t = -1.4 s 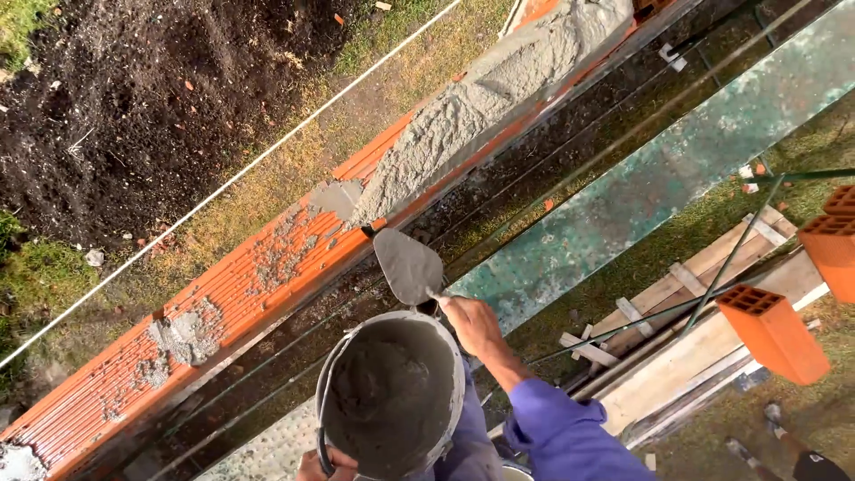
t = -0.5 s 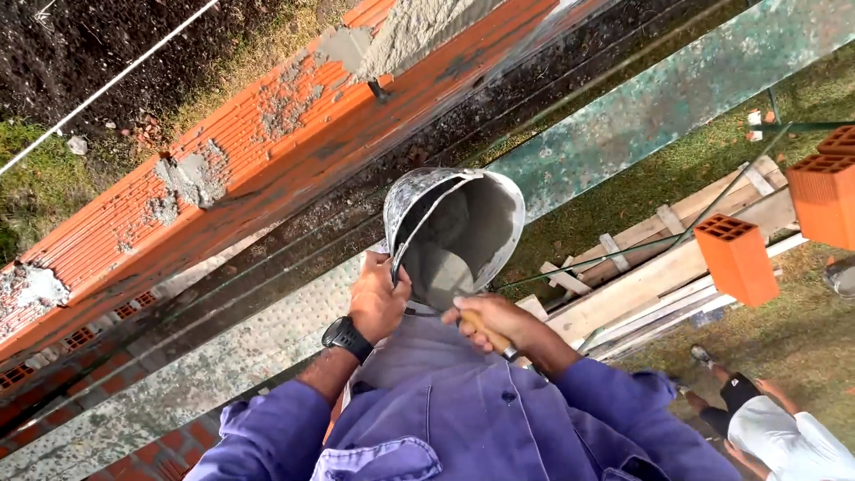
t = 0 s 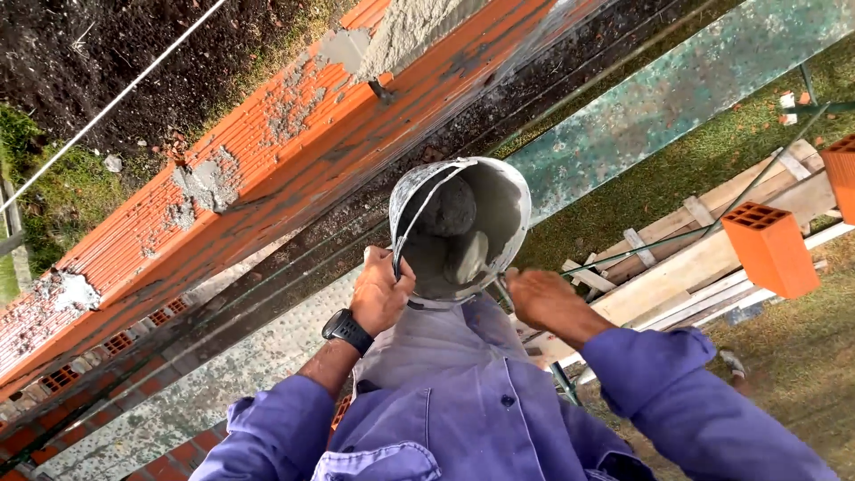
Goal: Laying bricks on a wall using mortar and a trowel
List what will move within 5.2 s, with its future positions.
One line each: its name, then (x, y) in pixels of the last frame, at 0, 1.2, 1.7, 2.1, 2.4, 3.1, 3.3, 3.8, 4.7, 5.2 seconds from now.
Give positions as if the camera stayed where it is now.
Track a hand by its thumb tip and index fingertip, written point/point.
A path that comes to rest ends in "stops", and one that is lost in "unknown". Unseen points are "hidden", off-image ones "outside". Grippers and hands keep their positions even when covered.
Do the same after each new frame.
steel trowel with wooden handle: (478, 263) (509, 274) (493, 260) (436, 271) (397, 222) outside outside outside (469, 241) (572, 370)
mortar-crusted bucket: (460, 230) (471, 242) (471, 242) (441, 229) (394, 235) (368, 254) (372, 250) (385, 257) (426, 222) (475, 266)
left hand: (408, 281)/(413, 281) (421, 284)/(419, 282) (425, 301)/(422, 292) (391, 297)/(396, 296) (365, 295)/(371, 292) (347, 312)/(351, 314) (349, 306)/(351, 311) (360, 309)/(343, 311) (376, 257)/(378, 263) unknown
right hand: (512, 294)/(511, 285) (509, 300)/(513, 301) (499, 281)/(514, 292) (461, 296)/(464, 312) (453, 248)/(467, 264) (458, 24)/outside (471, 39)/(463, 10) outside (475, 306)/(489, 300) (539, 420)/(533, 412)

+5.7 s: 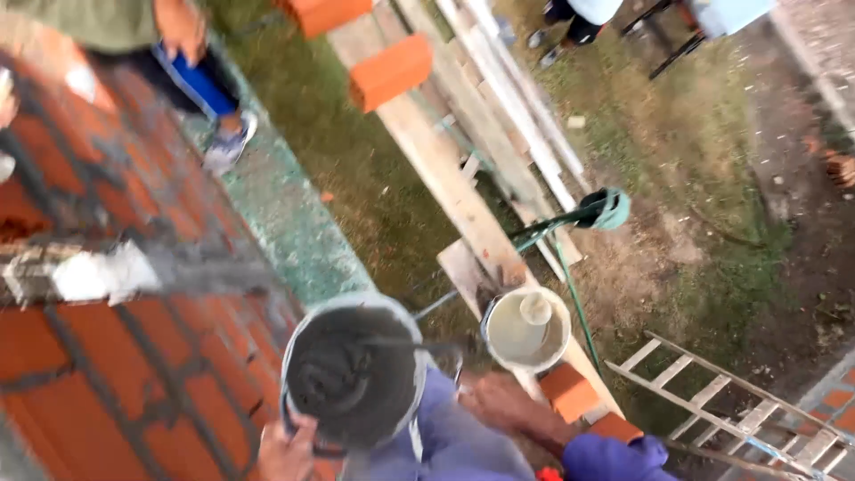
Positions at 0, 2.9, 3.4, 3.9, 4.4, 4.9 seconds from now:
steel trowel with wooden handle: (417, 347) (414, 392) (430, 404) (452, 382) (456, 420) (399, 439)
mortar-crusted bucket: (354, 374) hidden hidden hidden (433, 398) (389, 396)
right hand: (457, 395)/(460, 392) (433, 417)/(439, 427) (440, 421)/(445, 428) (464, 416)/(467, 417) (469, 422)/(479, 425) outside/(442, 471)

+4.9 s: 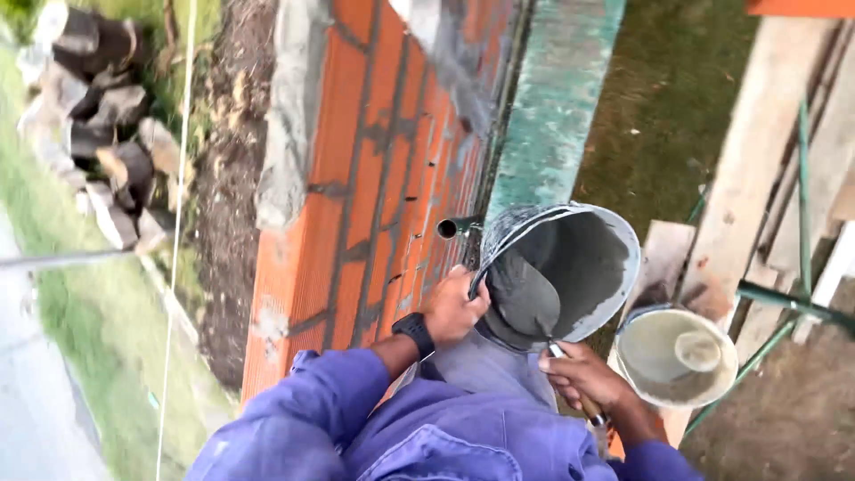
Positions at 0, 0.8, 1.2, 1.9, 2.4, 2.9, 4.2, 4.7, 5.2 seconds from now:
steel trowel with wooden handle: (534, 310) (254, 262) (280, 258) (559, 292) (619, 470) (687, 472) outside outside (631, 459)
mortar-crusted bucket: (558, 274) (419, 263) (410, 294) (459, 226) (569, 235) (692, 340) outside hidden hidden
left hand: (482, 287)/(472, 298) (400, 332)/(407, 330) (398, 332)/(404, 331) (428, 257)/(428, 266) (566, 222)/(575, 220) (675, 362)/(671, 364) (544, 328)/(530, 314) (560, 337)/(538, 312) (546, 391)/(544, 348)
right hand: (535, 365)/(545, 365) (254, 287)/(266, 299) (308, 288)/(325, 300) (546, 349)/(562, 356) outside (600, 460)/(603, 448) outside outside (573, 464)/(565, 459)

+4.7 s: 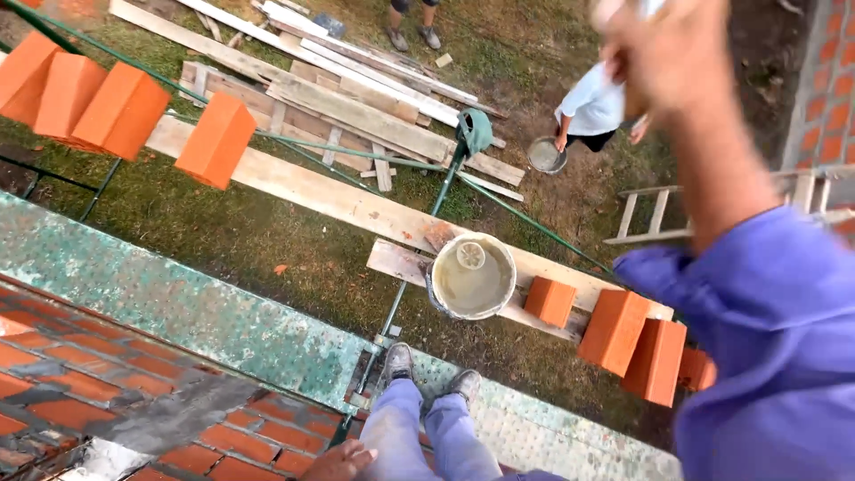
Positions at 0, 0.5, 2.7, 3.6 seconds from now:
steel trowel with wooden handle: (631, 67) (498, 387) outside outside
gray bucket full of mortar: (546, 155) (546, 155) (612, 319) (293, 377)
left hand: (376, 448)/(365, 449) (429, 464)/(406, 442) outside outside
right hand: (595, 71)/(600, 61) (494, 452)/(495, 453) (642, 300)/(665, 322) (310, 386)/(323, 393)

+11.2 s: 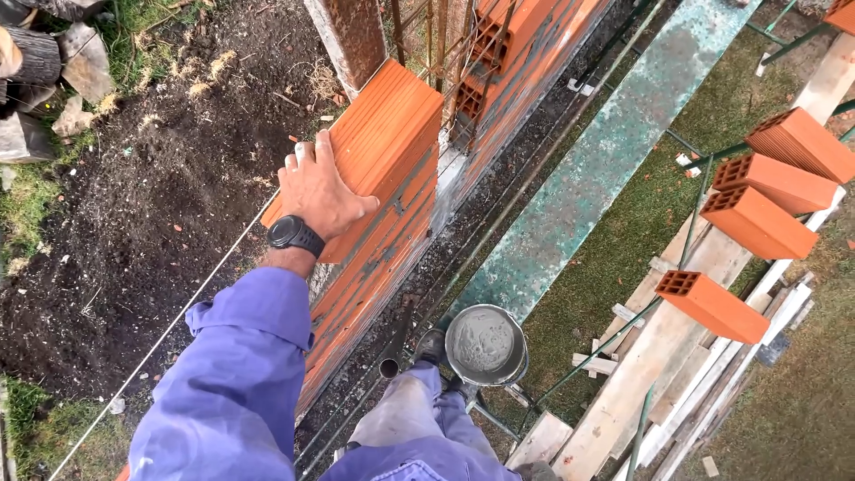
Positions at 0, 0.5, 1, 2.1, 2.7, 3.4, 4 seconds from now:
steel trowel with wooden handle: hidden hidden (540, 336) (412, 126) (404, 115) (406, 111) (460, 182)
orange hollow brick: (363, 154) (361, 155) (355, 154) (347, 155) (345, 157) (346, 162) (353, 154)
left hand: (386, 204)/(323, 135) (385, 205)/(320, 135) (373, 204)/(334, 130) (373, 200)/(343, 132) (373, 202)/(342, 134) (382, 193)/(341, 136) (386, 186)/(344, 134)

